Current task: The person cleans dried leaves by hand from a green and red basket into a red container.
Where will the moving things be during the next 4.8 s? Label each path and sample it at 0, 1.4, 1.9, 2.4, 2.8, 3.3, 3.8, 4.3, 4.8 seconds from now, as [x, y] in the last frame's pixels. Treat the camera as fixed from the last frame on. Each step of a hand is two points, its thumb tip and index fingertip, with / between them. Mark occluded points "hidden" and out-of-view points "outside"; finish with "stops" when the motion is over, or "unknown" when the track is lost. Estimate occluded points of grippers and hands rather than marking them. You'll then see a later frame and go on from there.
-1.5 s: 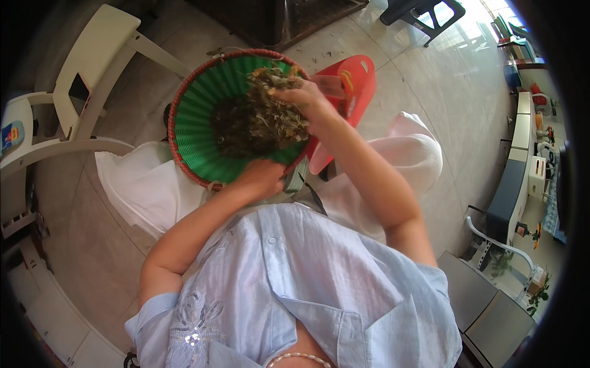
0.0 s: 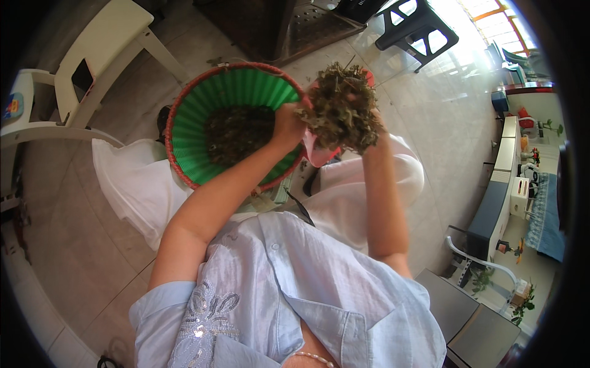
red plastic bag: [321, 149] [345, 104] [358, 99] [359, 101] [356, 80] [336, 74] [330, 84] [333, 84] [351, 78]
left hand: [312, 109]/[312, 114] [317, 129]/[312, 136] [320, 117]/[310, 121] [326, 82]/[323, 83] [329, 59]/[326, 58] [301, 60]/[300, 59] [299, 76]/[299, 66] [297, 78]/[300, 68] [318, 65]/[310, 72]
right hand: [355, 101]/[346, 90] [301, 133]/[304, 122] [309, 128]/[310, 120] [341, 141]/[352, 135] [317, 140]/[319, 124] [256, 159]/[258, 146] [257, 134]/[256, 132] [226, 163]/[214, 155] [219, 164]/[212, 156]

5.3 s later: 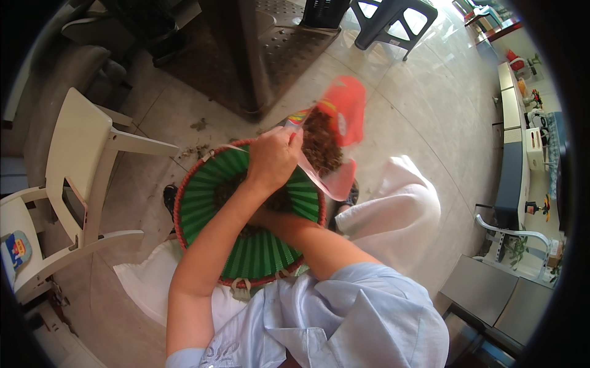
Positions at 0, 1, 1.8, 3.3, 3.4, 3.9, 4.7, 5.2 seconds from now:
red plastic bag: [332, 131] [331, 112] [339, 131] [335, 126] [333, 139] stops
black-handled scissors: hidden hidden hidden hidden hidden hidden [257, 189] [265, 204]
bunch of dried leaves: hidden [296, 206] [341, 123] hidden hidden hidden hidden hidden
left hand: [302, 131]/[297, 138] [300, 117]/[292, 125] [298, 119]/[290, 126] [284, 136]/[277, 142] [262, 148]/[259, 158] [252, 195]/[254, 173] [252, 194]/[252, 180] [252, 198]/[260, 202]
right hand: [234, 215]/[227, 204] [299, 203]/[288, 187] [349, 113]/[346, 106] [327, 182]/[321, 176] [304, 218]/[298, 212] [275, 181]/[274, 178] [275, 190]/[270, 182] [284, 208]/[272, 200]

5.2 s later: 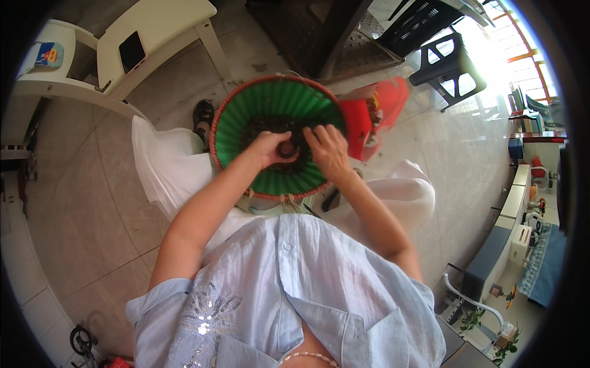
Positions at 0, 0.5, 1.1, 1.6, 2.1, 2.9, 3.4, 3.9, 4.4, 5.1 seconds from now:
black-handled scissors: [300, 136] [305, 121] [321, 94] [313, 72] outside hidden hidden hidden hidden hidden
bunch of dried leaves: hidden hidden hidden hidden hidden hidden hidden hidden [277, 141] [289, 130]
left hand: [289, 129]/[292, 138] [290, 124]/[290, 120] [316, 127]/[308, 111] [296, 98]/[298, 99] [359, 31]/[363, 32] [355, 71]/[355, 75] [270, 133]/[265, 119] [276, 135]/[265, 126] [280, 134]/[277, 126] [275, 126]/[269, 115]
right hand: [316, 143]/[312, 130] [317, 145]/[323, 142] [325, 124]/[333, 119] [303, 129]/[329, 89] outside outside [279, 139]/[285, 126] [283, 130]/[297, 129] [279, 125]/[282, 125] [297, 127]/[306, 117]

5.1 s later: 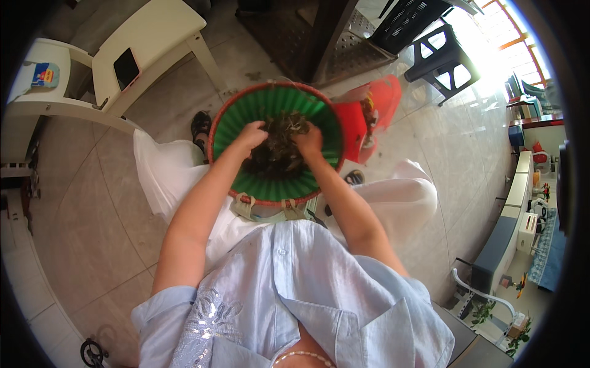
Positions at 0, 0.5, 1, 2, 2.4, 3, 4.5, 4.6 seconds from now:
red plastic bag: [366, 115] [366, 115] [366, 115] [366, 115] [356, 140] [364, 135] [376, 112] [373, 111]
bunch of dried leaves: [284, 136] [292, 138] [296, 121] [337, 100] [396, 97] [382, 106] hidden hidden
left hand: [269, 134]/[263, 123] [272, 134]/[268, 123] [295, 155]/[293, 162] [310, 119]/[308, 118] [359, 107]/[343, 100] [346, 95]/[341, 99] [350, 98]/[346, 102] [342, 97]/[339, 102]
right hand: [292, 132]/[300, 122] [303, 129]/[305, 122] [300, 121]/[304, 112] [349, 97]/[348, 88] [409, 97]/[404, 89] [388, 104]/[393, 98] [356, 138]/[352, 128] [341, 134]/[338, 128]

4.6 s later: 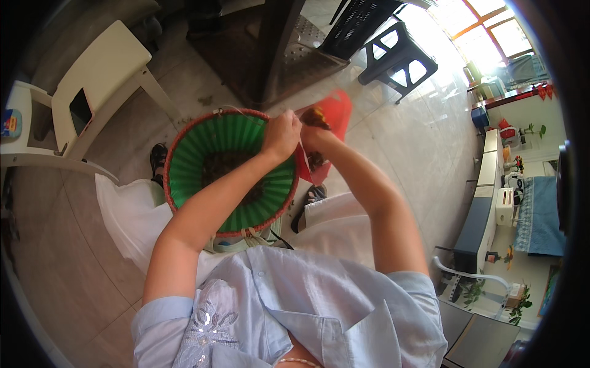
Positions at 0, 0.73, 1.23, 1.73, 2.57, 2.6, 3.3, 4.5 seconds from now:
bunch of dried leaves: hidden hidden hidden [237, 182] [230, 168] [230, 167] [253, 163] [318, 122]
left hand: [290, 117]/[287, 122] [297, 118]/[294, 122] [237, 137]/[235, 138] [228, 207]/[223, 172] [229, 175]/[229, 174] [230, 174]/[230, 173] [241, 134]/[242, 132] [300, 116]/[293, 120]
right hand: [295, 150]/[293, 145] [307, 150]/[303, 147] [260, 169]/[261, 164] [253, 202]/[246, 176] [227, 175]/[229, 161] [228, 173]/[230, 160] [256, 174]/[258, 148] [307, 134]/[315, 113]

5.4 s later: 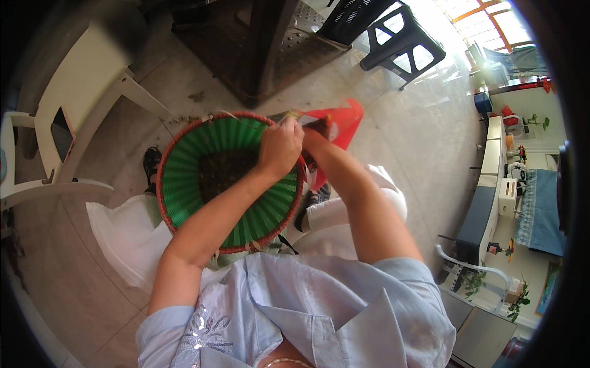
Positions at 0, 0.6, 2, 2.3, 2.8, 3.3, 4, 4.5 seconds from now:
red plastic bag: [330, 131] [332, 131] [321, 136] [321, 136] [321, 136] [321, 136] [337, 108] [318, 154]
bunch of dried leaves: hidden hidden [224, 164] [227, 160] [230, 155] [234, 160] [312, 144] [343, 121]
left hand: [300, 123]/[296, 129] [299, 119]/[293, 123] [226, 171]/[212, 156] [226, 164]/[224, 154] [228, 174]/[231, 157] [208, 155]/[211, 147] [274, 128]/[273, 123] [306, 122]/[299, 122]
right hand: [289, 146]/[286, 143] [302, 149]/[301, 143] [224, 174]/[236, 154] [221, 167]/[230, 151] [226, 165]/[234, 151] [236, 169]/[238, 149] [310, 152]/[312, 130] [351, 118]/[346, 110]

